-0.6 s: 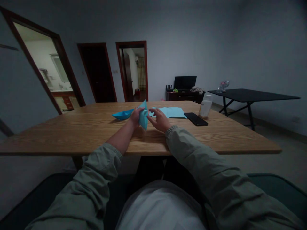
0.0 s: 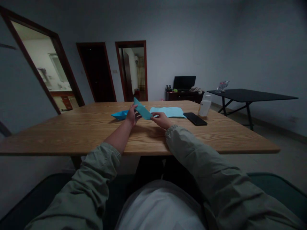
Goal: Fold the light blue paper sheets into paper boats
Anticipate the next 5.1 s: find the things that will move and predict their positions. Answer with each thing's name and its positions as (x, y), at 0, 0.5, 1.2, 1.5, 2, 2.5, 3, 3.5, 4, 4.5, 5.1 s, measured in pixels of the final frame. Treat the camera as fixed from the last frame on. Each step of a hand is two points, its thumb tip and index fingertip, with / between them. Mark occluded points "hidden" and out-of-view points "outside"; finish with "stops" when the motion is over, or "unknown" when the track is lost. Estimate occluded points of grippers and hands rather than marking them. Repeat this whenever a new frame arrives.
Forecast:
light blue paper boat: (142, 111) (148, 115) (134, 107) (133, 108) (136, 113) (137, 120) (134, 120) (129, 118) (126, 119) stops
light blue paper sheet: (169, 112) (169, 112) (169, 112) (169, 112) (169, 112) (169, 112) (169, 112) (164, 118) (155, 121) (150, 126) (153, 129)
left hand: (137, 105)/(139, 106) (138, 114)/(137, 110) (122, 109)/(121, 108) (121, 109)/(120, 109) (127, 113)/(125, 112) (128, 119)/(127, 117) (125, 119)/(124, 118) (121, 117)/(120, 116) (118, 112)/(117, 108) (150, 129)/(152, 126) (152, 125)/(154, 123)
right hand: (151, 118)/(151, 119) (159, 113)/(159, 113) (160, 113)/(162, 109) (159, 115)/(160, 110) (158, 120)/(158, 121) (167, 119)/(167, 120) (173, 119)/(174, 115) (172, 119)/(173, 115) (169, 118)/(168, 115) (177, 122)/(176, 118) (159, 127)/(156, 115)

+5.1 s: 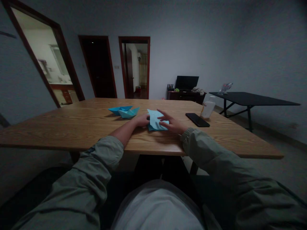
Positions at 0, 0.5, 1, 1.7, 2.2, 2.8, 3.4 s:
light blue paper sheet: (157, 120) (158, 119) (152, 114) (149, 108) (151, 114) (154, 120) (162, 116)
right hand: (160, 123)/(158, 112) (165, 112)/(167, 111) (166, 111)/(167, 111) (161, 113)/(159, 111) (162, 113)/(160, 112) (162, 114)/(159, 114) (154, 123)/(152, 119)

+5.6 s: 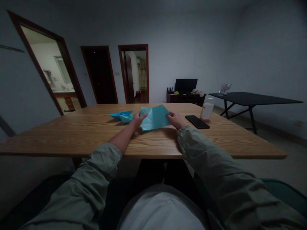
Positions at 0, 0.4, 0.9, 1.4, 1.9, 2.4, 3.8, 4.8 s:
light blue paper sheet: (155, 118) (156, 125) stops
left hand: (146, 114)/(147, 113) (147, 124)/(151, 120) (155, 132)/(155, 126) (154, 133)/(156, 127) (153, 133)/(156, 127) (151, 128)/(153, 127) (147, 129)/(141, 125) (145, 127)/(144, 126)
right hand: (166, 116)/(164, 114) (165, 125)/(161, 121) (161, 129)/(157, 126) (160, 132)/(156, 126) (161, 131)/(158, 127) (161, 125)/(161, 127) (165, 126)/(167, 123) (166, 126)/(166, 122)

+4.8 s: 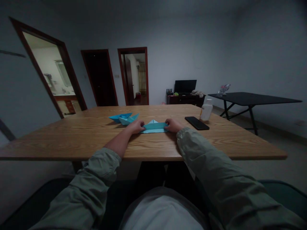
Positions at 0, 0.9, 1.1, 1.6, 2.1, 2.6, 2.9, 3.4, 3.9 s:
light blue paper sheet: (154, 127) (155, 127) (155, 127) (155, 126) (153, 114) (152, 117) (152, 119) (154, 121) (157, 126)
left hand: (144, 129)/(144, 128) (147, 130)/(146, 125) (146, 129)/(144, 126) (147, 130)/(143, 130) (150, 116)/(149, 118) (148, 118)/(149, 117) (149, 121)/(148, 119) (148, 124)/(147, 118) (148, 135)/(149, 127)
right hand: (165, 128)/(165, 124) (164, 125)/(165, 123) (162, 127)/(165, 125) (162, 128)/(165, 126) (157, 119)/(158, 120) (160, 116)/(160, 110) (166, 116)/(166, 117) (164, 118)/(165, 120) (170, 124)/(168, 123)

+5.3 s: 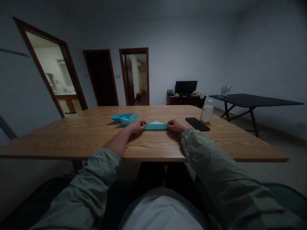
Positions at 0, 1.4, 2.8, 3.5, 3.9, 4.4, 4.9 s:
left hand: (144, 128)/(146, 126) (145, 128)/(146, 127) (147, 130)/(144, 131) (146, 129)/(146, 129) (150, 119)/(148, 115) (149, 121)/(149, 117) (149, 124)/(150, 120)
right hand: (169, 127)/(167, 127) (170, 124)/(172, 122) (158, 131)/(162, 124) (159, 129)/(158, 125) (159, 123)/(157, 123) (161, 118)/(158, 120) (161, 123)/(159, 122)

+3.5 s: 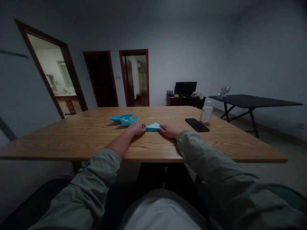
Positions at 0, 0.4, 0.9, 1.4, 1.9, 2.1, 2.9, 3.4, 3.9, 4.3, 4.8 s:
left hand: (146, 129)/(146, 129) (150, 119)/(148, 115) (149, 122)/(149, 117) (149, 124)/(150, 120) (150, 125)/(151, 121) (149, 124)/(151, 121) (152, 134)/(154, 127) (151, 131)/(151, 132) (150, 129)/(149, 124) (152, 131)/(149, 127) (153, 123)/(150, 121)
right hand: (159, 129)/(158, 126) (159, 123)/(157, 124) (161, 118)/(157, 120) (161, 123)/(158, 122) (159, 123)/(159, 124) (161, 123)/(160, 124) (161, 133)/(156, 129) (159, 132)/(158, 130) (160, 127)/(160, 125) (158, 128)/(158, 125) (155, 120)/(154, 122)

